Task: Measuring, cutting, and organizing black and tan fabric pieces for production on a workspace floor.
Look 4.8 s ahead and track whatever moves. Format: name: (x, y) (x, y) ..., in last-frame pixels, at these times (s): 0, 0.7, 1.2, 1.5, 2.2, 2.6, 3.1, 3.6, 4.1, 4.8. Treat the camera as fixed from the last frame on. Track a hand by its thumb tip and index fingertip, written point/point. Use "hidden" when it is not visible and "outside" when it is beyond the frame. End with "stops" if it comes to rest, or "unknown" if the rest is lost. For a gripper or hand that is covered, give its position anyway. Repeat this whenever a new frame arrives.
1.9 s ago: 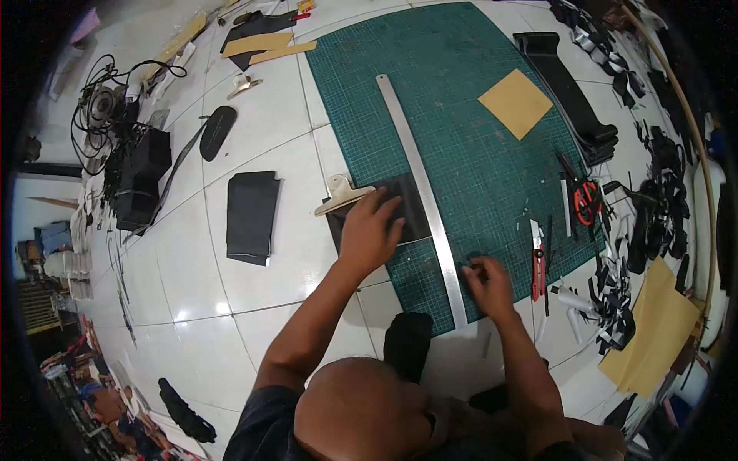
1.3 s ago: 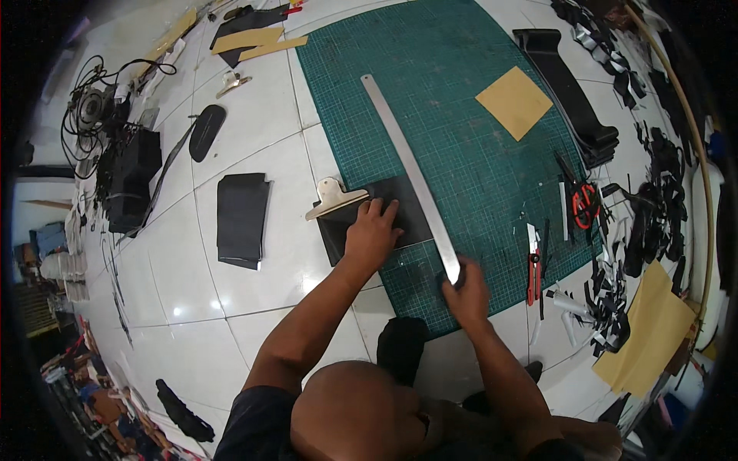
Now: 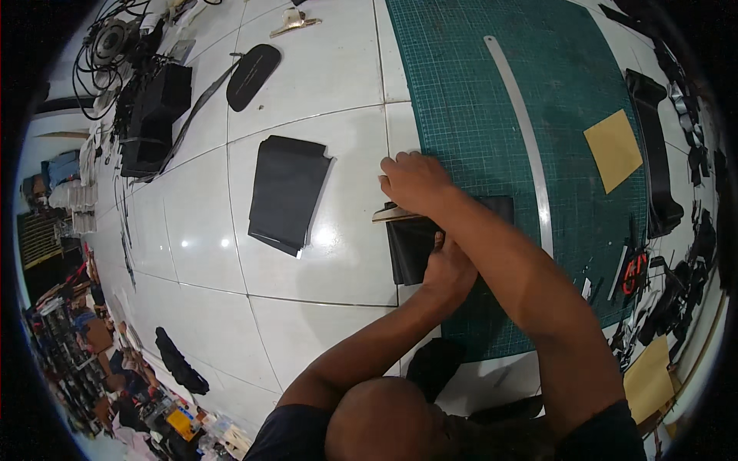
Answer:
large metal bulldog clip: (392, 212) (487, 140) (524, 282) (508, 300) (476, 306) (474, 295) (463, 296) (462, 295) (476, 284) (495, 226)
folded black fabric stack: (424, 240) (424, 240) (424, 240) (424, 240) (438, 215) (439, 213) (440, 215) (439, 213) (443, 213) (439, 219)
left hand: (471, 260)/(471, 234) (470, 259)/(476, 226) (465, 268)/(471, 216) (445, 270)/(465, 213) (441, 257)/(460, 208) (440, 258)/(461, 208) (443, 259)/(462, 209) (444, 260)/(462, 208) (449, 262)/(466, 211) (450, 269)/(467, 213)
right hand: (385, 175)/(395, 174) (523, 104)/(508, 115) (526, 284)/(536, 276) (509, 309)/(513, 299) (486, 306)/(483, 307) (484, 294)/(480, 297) (472, 295)/(466, 301) (472, 293)/(468, 297) (488, 283)/(483, 287) (508, 216)/(508, 225)

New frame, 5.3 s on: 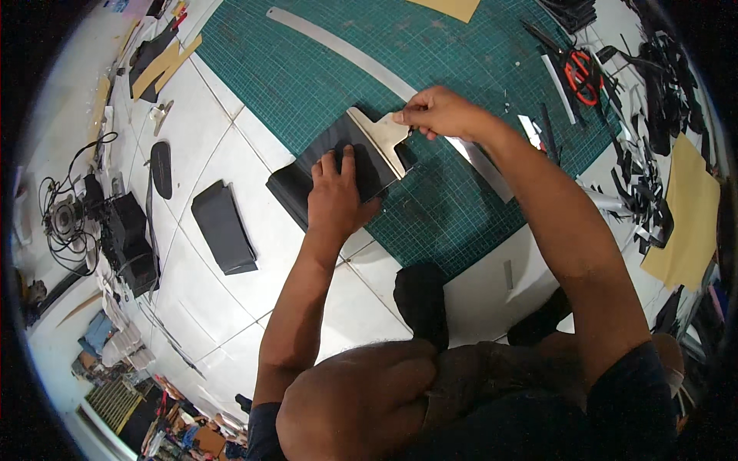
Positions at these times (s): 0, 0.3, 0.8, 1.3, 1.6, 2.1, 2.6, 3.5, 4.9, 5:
large metal bulldog clip: (383, 137) (377, 135) (375, 132) (290, 152) (288, 145) (296, 182) (292, 190) (300, 190) stops
folded black fabric stack: (336, 172) (337, 168) (340, 175) (349, 171) (354, 158) (348, 144) (342, 143) (353, 132) (346, 144) (346, 143)
orange-handled scissors: (572, 67) (572, 67) (572, 67) (572, 67) (572, 67) (572, 67) (572, 67) (567, 63) (443, 218) (443, 216)
left hand: (373, 203)/(345, 149) (373, 202)/(344, 148) (295, 178)/(289, 175) (386, 227)/(368, 226) (289, 156)/(263, 138) (303, 183)/(282, 184) (296, 187)/(261, 185) (399, 163)/(400, 128) (398, 160)/(383, 127) (398, 159)/(383, 127)
right hand: (391, 120)/(405, 126) (385, 123)/(402, 127) (380, 119)/(395, 109) (264, 128)/(259, 115) (450, 120)/(452, 123) (550, 103)/(554, 99) (569, 85)/(575, 71) (584, 87)/(584, 67) (452, 206)/(439, 245) (450, 203)/(438, 241)

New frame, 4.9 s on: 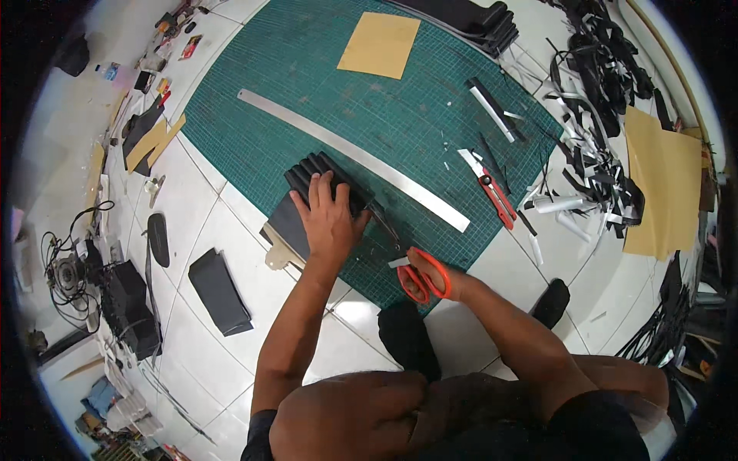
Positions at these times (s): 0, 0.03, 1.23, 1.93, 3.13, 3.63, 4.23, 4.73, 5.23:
orange-handled scissors: (406, 256) (406, 254) (383, 238) (367, 227) (346, 201) (339, 189) (341, 187) (410, 241) (403, 246)
left hand: (363, 214)/(344, 187) (362, 213)/(344, 187) (355, 217)/(347, 207) (351, 219)/(344, 212) (355, 218)/(349, 210) (356, 218)/(349, 211) (357, 217)/(351, 209) (364, 216)/(335, 196) unknown
right hand: (414, 244)/(411, 282) (411, 243)/(409, 279) (377, 237)/(390, 264) (361, 229)/(378, 253) (342, 200)/(371, 231) (337, 188)/(363, 219) (338, 185)/(359, 208) (411, 238)/(421, 262) (414, 235)/(412, 270)

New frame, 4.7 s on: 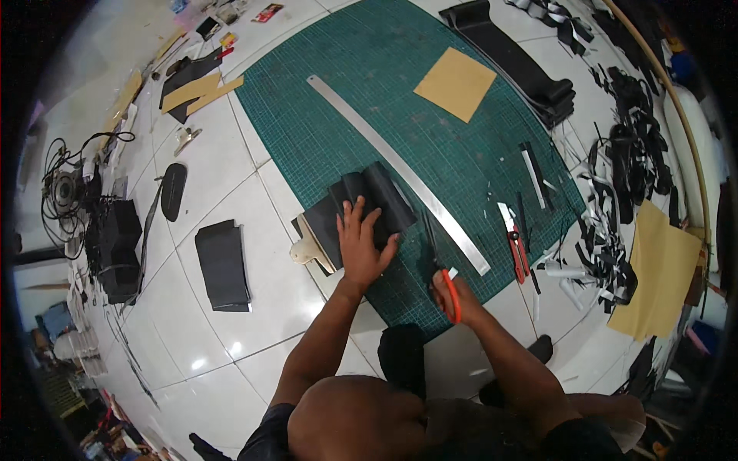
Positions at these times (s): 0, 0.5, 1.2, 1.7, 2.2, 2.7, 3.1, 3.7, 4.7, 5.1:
orange-handled scissors: (441, 272) (431, 274) (422, 253) (421, 254) (417, 240) (415, 233) (411, 227) (405, 215) (406, 201) (469, 246)
right hand: (436, 269)/(436, 293) (440, 267)/(427, 298) (433, 246)/(414, 278) (425, 250)/(418, 281) (417, 238)/(418, 266) (414, 227)/(414, 259) (410, 221)/(410, 254) (408, 199)/(404, 233) (411, 191)/(404, 224) (457, 247)/(454, 265)

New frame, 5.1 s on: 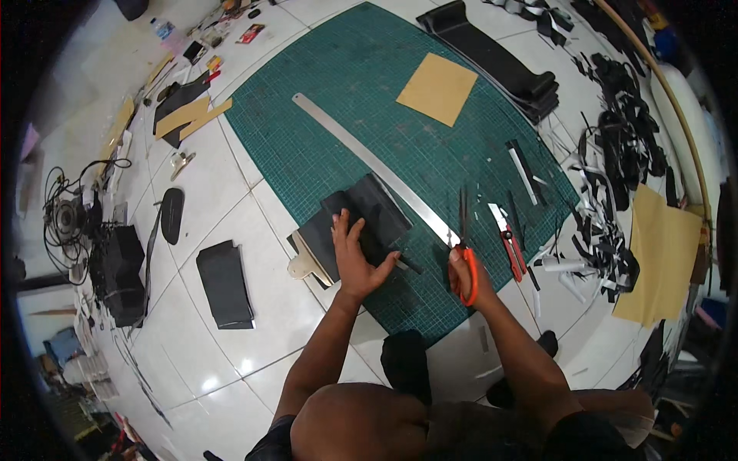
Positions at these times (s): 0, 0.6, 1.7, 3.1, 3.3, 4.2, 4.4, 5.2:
orange-handled scissors: (465, 249) (425, 285) (417, 260) (402, 237) (402, 238) (396, 218) (395, 212) (447, 243)
left hand: (397, 252)/(363, 217) (392, 239)/(381, 217) (392, 240)/(386, 234) (390, 239)/(385, 234) (390, 239)/(384, 234) (387, 240)/(384, 233) (388, 239)/(383, 233) (387, 240)/(366, 216)
right hand: (452, 250)/(451, 268) (435, 276)/(421, 309) (419, 256)/(420, 285) (400, 231)/(401, 263) (399, 228)/(402, 262) (391, 210)/(397, 244) (391, 202)/(398, 236) (444, 239)/(437, 266)

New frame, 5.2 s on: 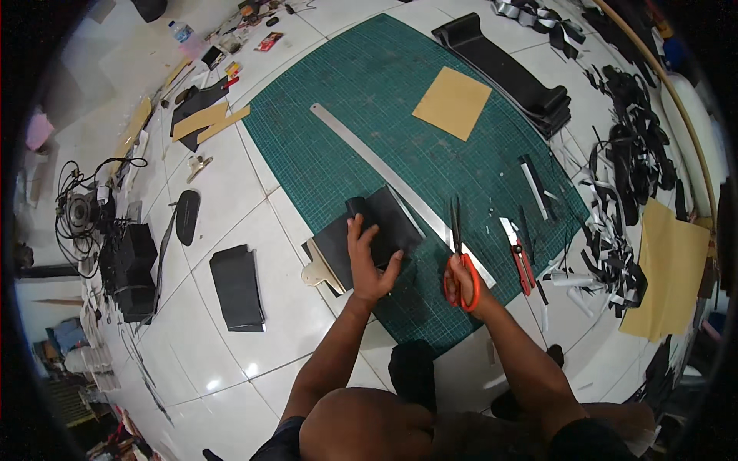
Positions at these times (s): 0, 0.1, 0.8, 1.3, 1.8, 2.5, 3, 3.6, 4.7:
orange-handled scissors: (458, 256) (456, 268) (439, 295) (429, 269) stops
left hand: (400, 252)/(380, 228) (402, 251)/(377, 222) (406, 251)/(398, 229) (404, 252)/(398, 241) (403, 251)/(398, 244) (402, 250)/(399, 245) (402, 251)/(397, 245) (401, 251)/(399, 244) (395, 247)/(392, 241)
right hand: (455, 252)/(447, 278) (451, 267)/(446, 289) (445, 287)/(434, 317) (438, 262)/(421, 295) (439, 259)/(423, 293) (425, 258)/(419, 291) (435, 260)/(424, 298) (427, 255)/(421, 288) (429, 259)/(418, 296)

